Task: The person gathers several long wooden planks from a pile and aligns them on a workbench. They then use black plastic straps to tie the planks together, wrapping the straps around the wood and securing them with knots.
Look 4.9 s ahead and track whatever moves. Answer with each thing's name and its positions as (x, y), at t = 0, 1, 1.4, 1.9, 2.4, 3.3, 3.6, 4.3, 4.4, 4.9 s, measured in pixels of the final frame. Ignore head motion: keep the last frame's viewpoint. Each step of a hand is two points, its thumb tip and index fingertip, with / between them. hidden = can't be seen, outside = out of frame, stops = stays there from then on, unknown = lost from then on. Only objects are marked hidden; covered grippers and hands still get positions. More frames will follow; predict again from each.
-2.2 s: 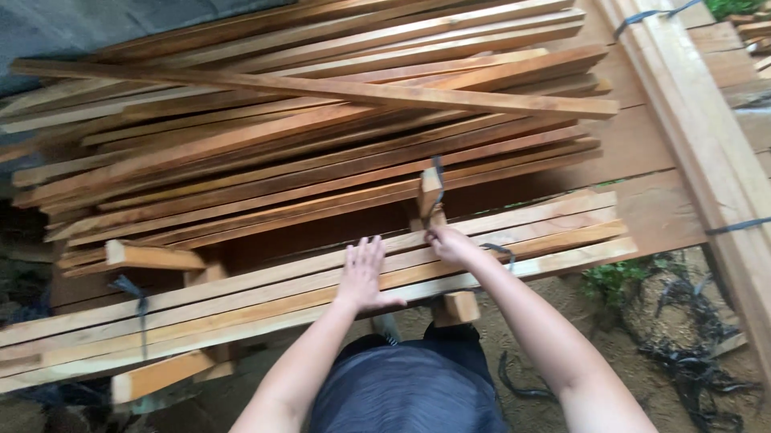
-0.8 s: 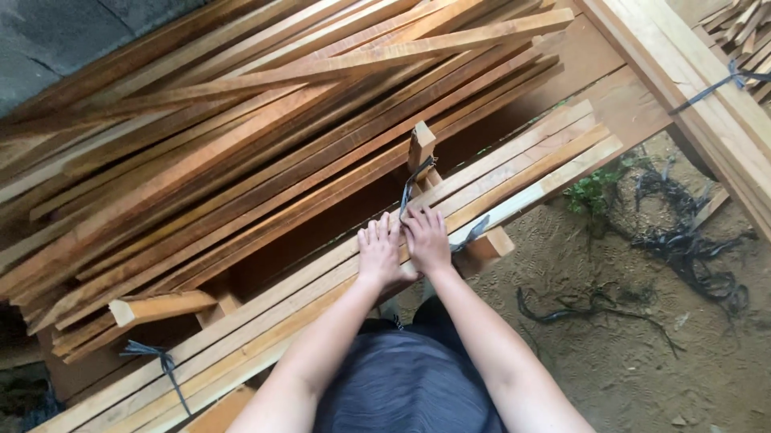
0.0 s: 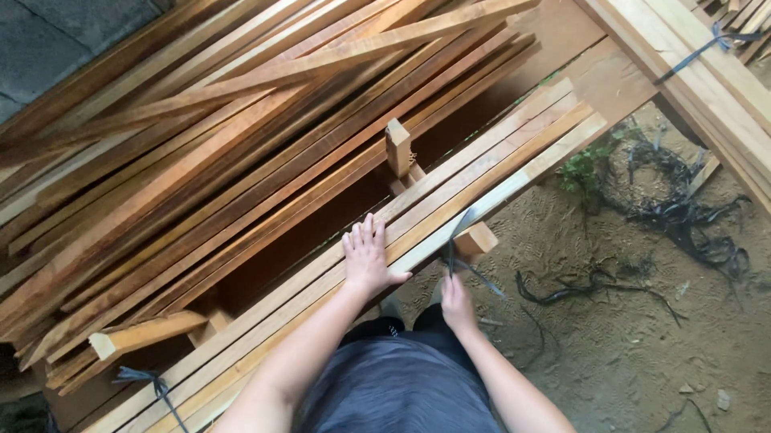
bundle of long wooden planks: (323, 295) (351, 270) (357, 269) (305, 294) stops
black plastic strap: (453, 255) hidden hidden (379, 204) (366, 183) (374, 185) (369, 184) (378, 196) (381, 196) (372, 191)
left hand: (407, 278)/(380, 220) (381, 220)/(370, 231) (384, 220)/(377, 232) (371, 213)/(377, 218) (375, 187)/(384, 200) (361, 186)/(372, 201) (376, 190)/(373, 202) (373, 199)/(385, 198) (370, 217)/(383, 205) (369, 203)/(376, 206)
right hand: (445, 282)/(442, 279) (411, 277)/(411, 280) (406, 262)/(399, 271) (427, 259)/(410, 269) (418, 274)/(423, 285) (387, 215)/(380, 209) (377, 214)/(376, 211) (371, 203)/(371, 211) (373, 202)/(372, 210) (383, 207)/(368, 198)

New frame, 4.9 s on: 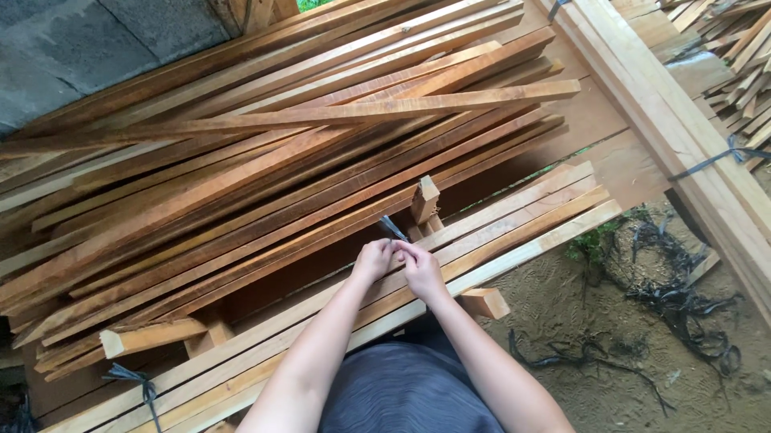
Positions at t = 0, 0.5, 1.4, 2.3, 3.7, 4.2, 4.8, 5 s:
left hand: (390, 247)/(396, 250) (392, 236)/(394, 244) (399, 238)/(402, 243) (398, 243)/(381, 236) (404, 248)/(399, 249) (399, 247)/(397, 250) (392, 237)/(395, 245) (392, 233)/(398, 244)
right hand: (407, 257)/(394, 246) (414, 267)/(398, 254) (405, 263)/(398, 264) (402, 251)/(397, 262) (400, 242)/(412, 243) (401, 256)/(402, 253) (394, 247)/(391, 245) (398, 248)/(400, 258)

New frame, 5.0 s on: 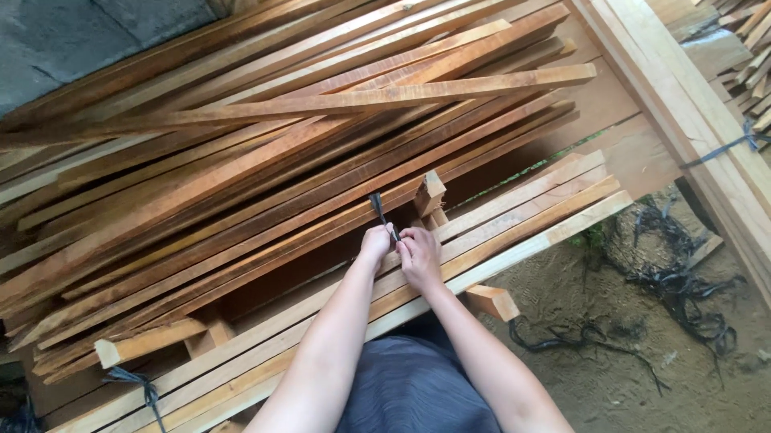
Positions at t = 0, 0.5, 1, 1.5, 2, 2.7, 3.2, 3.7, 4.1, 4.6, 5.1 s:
black plastic strap: (393, 237) (396, 252) (394, 253) (397, 255) (397, 244) (394, 253) (397, 249) (397, 252) (397, 249) (394, 252) (397, 236)
left hand: (391, 224)/(398, 235) (379, 225)/(388, 234) (382, 226)/(390, 234) (393, 222)/(395, 228) (391, 222)/(397, 244) (389, 223)/(395, 231) (392, 257)/(393, 250) (390, 255)/(391, 256) (398, 235)/(403, 247) (385, 231)/(395, 238) (386, 227)/(396, 236)
right hand: (398, 244)/(400, 253) (403, 261)/(405, 267) (401, 260)/(404, 264) (401, 264)/(405, 268) (404, 255)/(406, 260) (399, 259)/(400, 264) (400, 257)/(399, 263) (399, 256)/(399, 263) (400, 254)/(401, 264) (397, 256)/(400, 266) (403, 237)/(402, 234)

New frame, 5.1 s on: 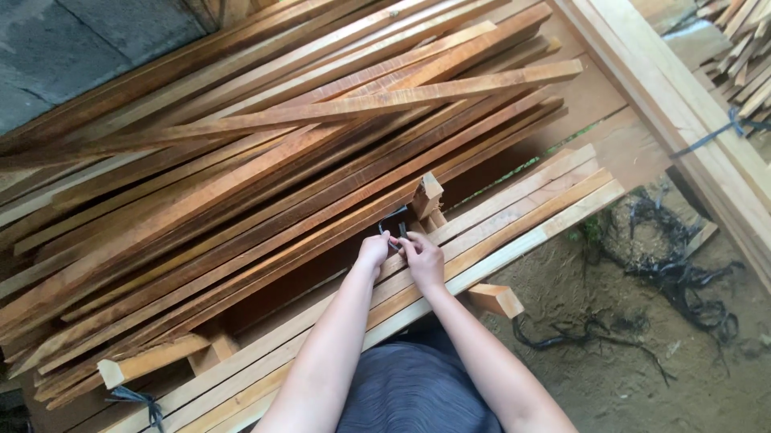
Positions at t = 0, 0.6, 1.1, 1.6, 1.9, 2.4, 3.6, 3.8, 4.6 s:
black plastic strap: (396, 241) (397, 238) (400, 237) (405, 242) (401, 244) (400, 244) (397, 244) (400, 248) (398, 258)
left hand: (385, 231)/(395, 240) (382, 224)/(404, 235) (394, 231)/(398, 241) (403, 240)/(400, 240) (403, 246)/(401, 245) (401, 244)/(396, 250) (397, 233)/(388, 236) (398, 234)/(391, 236) (390, 234)/(388, 238)
right hand: (403, 241)/(402, 238) (398, 245)/(398, 251) (401, 246)/(397, 249) (404, 236)/(406, 244) (398, 254)/(401, 244) (402, 251)/(404, 253) (399, 265)/(407, 265) (399, 271)/(412, 279) (394, 241)/(395, 241)

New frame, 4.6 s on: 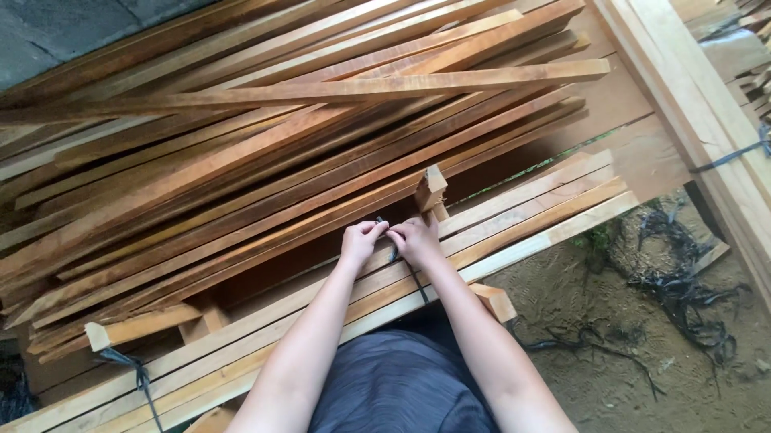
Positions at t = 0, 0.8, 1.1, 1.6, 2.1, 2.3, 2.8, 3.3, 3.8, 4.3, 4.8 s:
black plastic strap: (393, 250) (398, 244) (397, 242) (407, 234) stops
left hand: (387, 225)/(385, 229) (401, 248)/(400, 247) (399, 249)/(399, 246) (353, 282)/(335, 260) (355, 289)/(338, 265) (365, 298)/(336, 267) (333, 348)/(329, 298) (337, 343)/(337, 302) (339, 340)/(332, 300) stops
right hand: (391, 232)/(391, 232) (390, 220)/(389, 229) (386, 218)/(385, 225) (380, 280)/(385, 252) (382, 299)/(383, 261) (396, 323)/(371, 279) (387, 322)/(363, 277) (318, 286)/(343, 277) (294, 291)/(328, 284) (294, 291)/(322, 277) (289, 297)/(325, 286)

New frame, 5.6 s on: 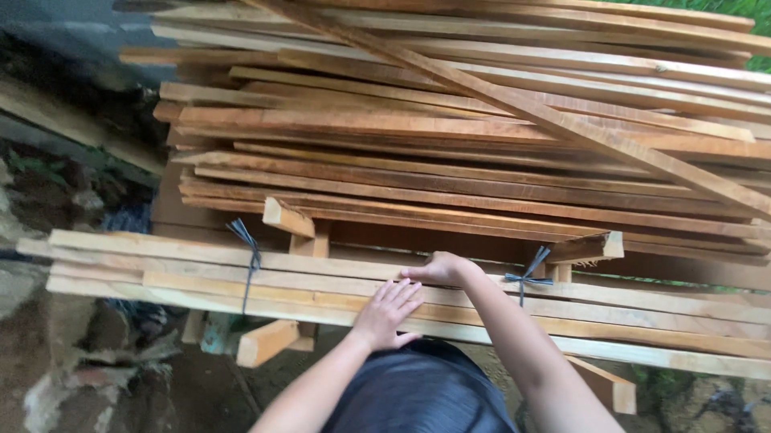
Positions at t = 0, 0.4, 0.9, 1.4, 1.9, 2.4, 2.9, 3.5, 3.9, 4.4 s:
bundle of long wooden planks: (392, 303) (386, 303) (386, 295) (385, 304) (394, 316) (412, 327) (453, 334) (450, 335) (404, 318) (351, 309)
black plastic strap: (523, 279) (523, 279) (523, 279) (523, 279) (523, 279) (551, 357) (546, 357) (540, 356) (541, 332) (541, 332)
left hand: (413, 337)/(424, 297) (347, 312)/(359, 334) (375, 331)/(379, 319) (367, 323)/(373, 317) (456, 360)/(452, 367) (564, 305)/(538, 300) (624, 340)/(577, 318) (622, 349)/(565, 331) (513, 330)/(521, 310) (191, 336)/(192, 323)
right hand: (401, 276)/(425, 279) (402, 278)/(424, 272) (405, 286)/(426, 276) (418, 341)/(427, 292) (424, 339)/(429, 296) (551, 375)/(541, 379) (614, 347)/(575, 338) (612, 345)/(564, 333) (498, 380)/(491, 384) (261, 292)/(270, 278)

